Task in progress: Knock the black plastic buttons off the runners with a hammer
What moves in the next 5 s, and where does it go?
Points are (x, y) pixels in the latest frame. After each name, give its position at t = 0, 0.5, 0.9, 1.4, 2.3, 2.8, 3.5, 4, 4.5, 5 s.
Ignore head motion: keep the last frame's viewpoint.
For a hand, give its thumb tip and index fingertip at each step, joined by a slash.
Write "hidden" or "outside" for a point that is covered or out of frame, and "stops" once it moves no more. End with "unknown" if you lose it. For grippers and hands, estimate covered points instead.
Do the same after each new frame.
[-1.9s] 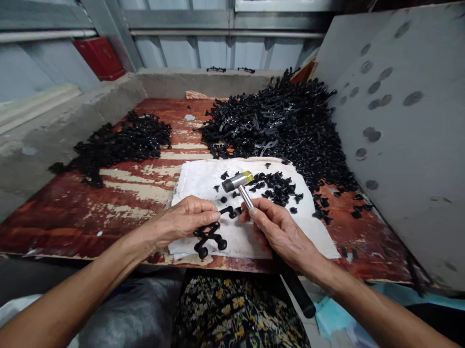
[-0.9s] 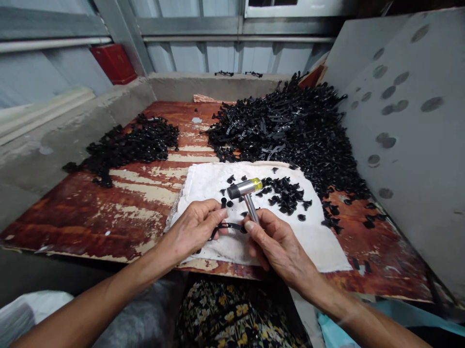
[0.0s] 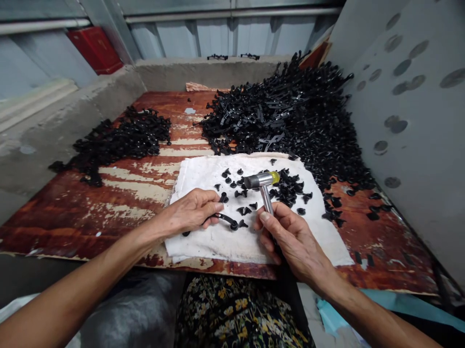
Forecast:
small mallet with yellow and black tips: (271, 217) (271, 216) (266, 218) (249, 198) (272, 198) (286, 215) hidden hidden (296, 205) (272, 207)
black plastic scissor-shaped runner: (217, 217) (217, 216) (216, 216) (215, 214) (204, 208) (165, 178) hidden hidden hidden hidden
black plastic scissor-shaped runner: hidden hidden hidden hidden hidden hidden hidden hidden (205, 125) (226, 206)
left hand: (229, 207)/(218, 214) (230, 208)/(219, 214) (223, 208)/(211, 218) (222, 206)/(210, 220) (220, 200)/(210, 213) (180, 164)/(181, 181) (204, 137)/(206, 138) (230, 116)/(226, 109) (210, 129)/(208, 117) (235, 201)/(224, 211)
right hand: (260, 211)/(260, 222) (260, 210)/(261, 222) (259, 213)/(250, 215) (262, 214)/(238, 178) (268, 199)/(258, 172) (279, 206)/(274, 200) unknown

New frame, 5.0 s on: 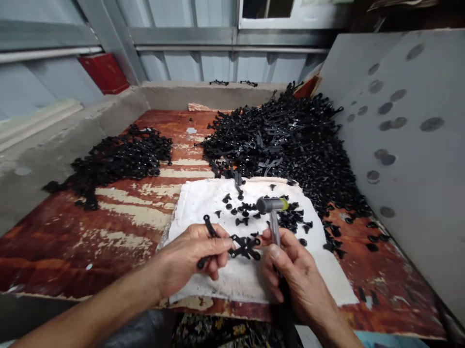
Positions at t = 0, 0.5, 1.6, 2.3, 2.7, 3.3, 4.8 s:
small mallet with yellow and black tips: (277, 246) (291, 258) (293, 256) (290, 256) (292, 263) stops
black plastic scissor-shaped runner: (231, 246) (248, 265) (253, 277) (245, 266) (269, 260) (253, 262) (206, 245)
left hand: (241, 243)/(228, 248) (216, 223)/(222, 217) (204, 205)/(212, 203) (212, 200)/(216, 199) (258, 265)/(255, 275) (248, 256)/(242, 270) (218, 231)/(205, 248)
right hand: (268, 243)/(264, 241) (276, 256)/(279, 256) (283, 255)/(281, 256) (279, 258)/(277, 255) (274, 258)/(274, 252) (275, 253)/(269, 251) (277, 258)/(275, 256)

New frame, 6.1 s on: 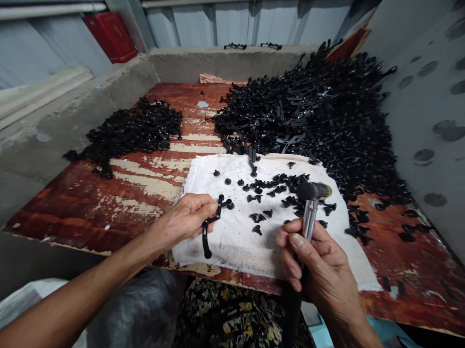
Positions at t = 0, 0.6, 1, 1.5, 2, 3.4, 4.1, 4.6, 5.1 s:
small mallet with yellow and black tips: (307, 237) (306, 237) (306, 236) (306, 236) (306, 236) (251, 210) (252, 206) (256, 200) (275, 198)
black plastic scissor-shaped runner: (213, 218) (213, 217) (212, 216) (212, 217) (213, 218) (215, 212) (227, 226) (214, 207) (212, 183)
left hand: (227, 207)/(212, 219) (224, 208)/(209, 219) (224, 208)/(208, 220) (224, 208)/(209, 221) (222, 208)/(210, 220) (216, 204)/(206, 217) (227, 216)/(221, 223) (223, 199)/(222, 202) (219, 181)/(209, 181)
right hand: (292, 232)/(289, 231) (292, 233)/(288, 233) (291, 233)/(288, 233) (290, 232)/(287, 232) (290, 232)/(287, 231) (285, 239)/(248, 197) (237, 204)/(245, 211) (233, 193)/(241, 199) (261, 191)/(263, 202)

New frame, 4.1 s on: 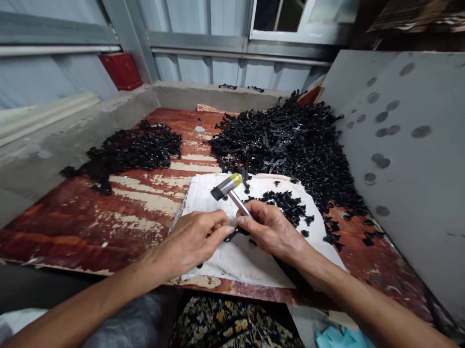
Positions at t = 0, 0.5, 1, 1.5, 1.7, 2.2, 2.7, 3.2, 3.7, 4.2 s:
small mallet with yellow and black tips: (248, 217) (251, 212) (267, 210) (271, 211) (270, 211) (268, 211) (250, 201) (247, 192) (243, 198) (257, 198)
black plastic scissor-shaped runner: (228, 235) (217, 219) (212, 198) (214, 197) (214, 197) (212, 197) (212, 196) (211, 196) (210, 197) (211, 202)
left hand: (228, 226)/(222, 233) (226, 211)/(223, 214) (218, 197)/(210, 196) (221, 195)/(212, 195) (220, 195)/(212, 195) (220, 195)/(210, 194) (216, 195)/(210, 194) (216, 194)/(213, 195) (216, 196)/(211, 196) (225, 198)/(212, 202)
right hand: (236, 215)/(243, 221) (233, 206)/(239, 212) (255, 204)/(256, 214) (260, 208)/(262, 218) (259, 207)/(261, 218) (258, 208)/(259, 218) (253, 208)/(236, 186) (255, 207)/(237, 176) (255, 213)/(236, 186) (257, 195)/(245, 183)

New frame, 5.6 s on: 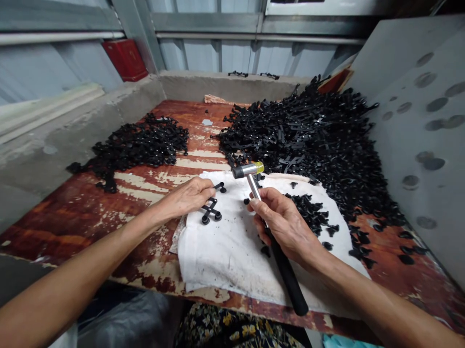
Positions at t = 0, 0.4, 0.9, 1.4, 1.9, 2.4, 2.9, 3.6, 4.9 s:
small mallet with yellow and black tips: (263, 215) (263, 215) (262, 216) (259, 216) (259, 217) (255, 205) (247, 197) (245, 191) (277, 238)
black plastic scissor-shaped runner: (211, 204) (211, 204) (210, 204) (210, 204) (210, 205) (211, 205) (212, 205) (211, 204) (219, 229)
left hand: (214, 194)/(208, 200) (215, 194)/(210, 201) (216, 193)/(211, 202) (215, 193)/(210, 202) (215, 193)/(209, 203) (213, 191)/(204, 200) (213, 192)/(205, 200) (213, 192)/(204, 200) (240, 222)/(232, 234)
right hand: (249, 198)/(253, 204) (250, 198)/(254, 203) (250, 199)/(253, 203) (248, 199)/(252, 205) (247, 199)/(251, 206) (251, 201)/(242, 188) (248, 202)/(233, 181) (253, 201)/(233, 176) (262, 210)/(261, 219)

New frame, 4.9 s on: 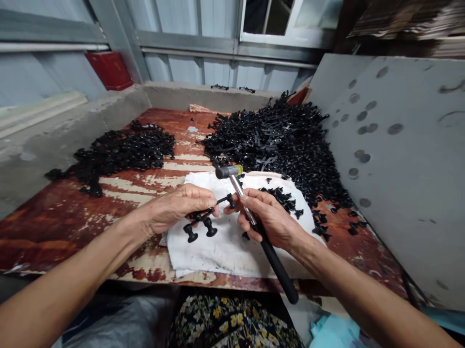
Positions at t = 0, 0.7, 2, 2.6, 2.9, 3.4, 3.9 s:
small mallet with yellow and black tips: (248, 215) (246, 204) (247, 214) (252, 220) (255, 229) (254, 235) (257, 235)
black plastic scissor-shaped runner: (203, 213) (203, 224) (206, 231) (220, 211) (223, 217) (225, 224) (227, 228)
left hand: (220, 205)/(215, 218) (206, 211)/(197, 222) (216, 215)/(202, 226) (224, 205)/(215, 220) (225, 211)/(224, 215) (224, 209)/(227, 211) (221, 219)/(224, 224)
right hand: (236, 193)/(238, 203) (253, 219)/(234, 190) (233, 206)/(232, 211) (237, 218)/(241, 217) (240, 231)/(241, 224) (238, 236)/(237, 226) (241, 238)/(241, 229)

